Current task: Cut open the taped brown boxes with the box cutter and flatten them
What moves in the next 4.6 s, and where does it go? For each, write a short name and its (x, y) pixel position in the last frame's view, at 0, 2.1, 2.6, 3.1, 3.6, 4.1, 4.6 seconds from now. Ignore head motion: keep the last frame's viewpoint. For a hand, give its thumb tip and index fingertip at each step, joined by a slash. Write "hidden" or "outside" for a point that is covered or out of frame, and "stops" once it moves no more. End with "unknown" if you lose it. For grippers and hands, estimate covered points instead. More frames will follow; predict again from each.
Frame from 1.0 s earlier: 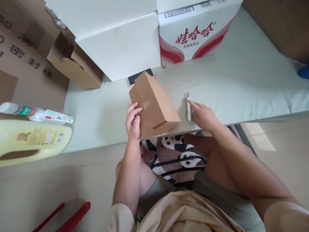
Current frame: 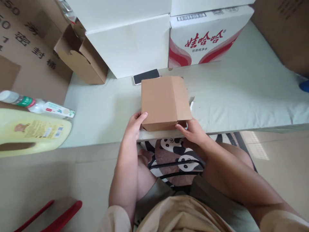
small brown cardboard box: (164, 102) hidden (178, 113) outside hidden hidden hidden
small brown cardboard box: (83, 58) (83, 58) (83, 58) (83, 58) (83, 58) (83, 58) (90, 68)
right hand: (176, 124)/(176, 119) (206, 106)/(202, 106) (224, 116)/(221, 115) (303, 82)/(294, 84) (219, 101)/(219, 98) (140, 100)/(140, 97) (80, 71)/(85, 70)

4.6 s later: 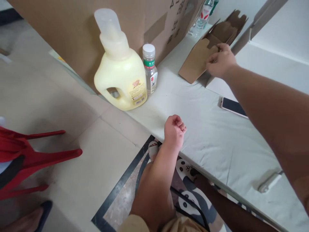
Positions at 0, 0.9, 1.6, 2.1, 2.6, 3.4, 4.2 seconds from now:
white box cutter: (270, 182) (270, 182) (270, 182) (270, 182) (270, 179) (270, 175) outside
small brown cardboard box: (198, 61) (280, 168) (259, 161) (247, 141) (288, 162) (257, 150) (296, 185)
left hand: (177, 116)/(176, 121) (277, 164)/(267, 148) (265, 145)/(260, 139) (233, 126)/(225, 120) unknown

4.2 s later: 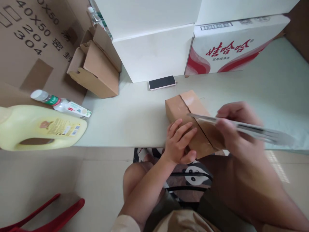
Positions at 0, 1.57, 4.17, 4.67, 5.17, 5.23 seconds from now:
white box cutter: (239, 128) (276, 168) (204, 112) stops
small brown cardboard box: (193, 124) (194, 123) (189, 151) (170, 114) (193, 109) (193, 112)
left hand: (196, 152)/(198, 129) (191, 145)/(191, 131) unknown
right hand: (219, 116)/(216, 115) (269, 153)/(232, 153) (208, 126)/(201, 119) (232, 105)/(206, 110) (226, 110)/(202, 118) (220, 113)/(204, 119)

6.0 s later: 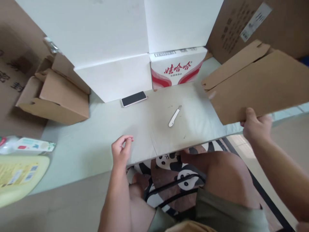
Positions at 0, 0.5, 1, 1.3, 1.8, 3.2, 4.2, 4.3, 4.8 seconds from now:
small brown cardboard box: (55, 99) (55, 99) (55, 99) (63, 100) (77, 100) (151, 143) (169, 139) (169, 140) (152, 129)
left hand: (130, 137)/(132, 138) (129, 137)/(133, 137) (104, 154)/(112, 154) (103, 150)/(108, 150) (101, 146)/(105, 145) (125, 136)/(132, 138) (152, 149)/(145, 139) (155, 149)/(143, 138) (129, 145)/(130, 140)

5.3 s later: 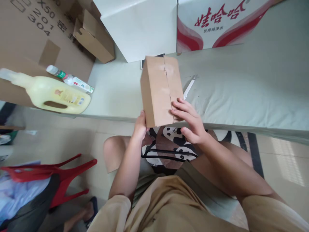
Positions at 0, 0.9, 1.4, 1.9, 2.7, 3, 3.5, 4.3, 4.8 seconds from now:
white box cutter: (189, 88) (188, 87) (189, 96) (221, 76) (184, 99) (198, 109) (195, 113) (190, 118) (195, 118)
small brown cardboard box: (162, 90) (158, 101) (159, 101) (181, 101) (178, 99) (180, 100) (180, 101) (178, 99) (176, 99)
left hand: (144, 110)/(152, 114) (148, 120)/(157, 108) (149, 119)/(157, 107) (177, 118)/(184, 108) (175, 121)/(183, 109) (176, 121)/(181, 110) stops
right hand: (180, 130)/(168, 111) (181, 103)/(181, 94) (193, 101)/(194, 97) (215, 92)/(213, 86) (186, 105)/(179, 104) (201, 110)/(192, 115) unknown

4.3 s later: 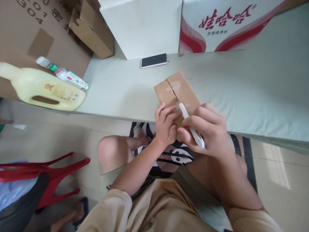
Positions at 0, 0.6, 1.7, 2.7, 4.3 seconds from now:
white box cutter: (191, 124) (197, 125) hidden (203, 91) (203, 91)
small brown cardboard box: (179, 103) (177, 103) (178, 107) (164, 101) (162, 99)
left hand: (176, 127)/(181, 113) (176, 127)/(180, 113) (168, 130)/(173, 115) (133, 116)/(131, 115) (139, 103)/(135, 105)
right hand: (179, 131)/(186, 133) (186, 129)/(187, 133) unknown

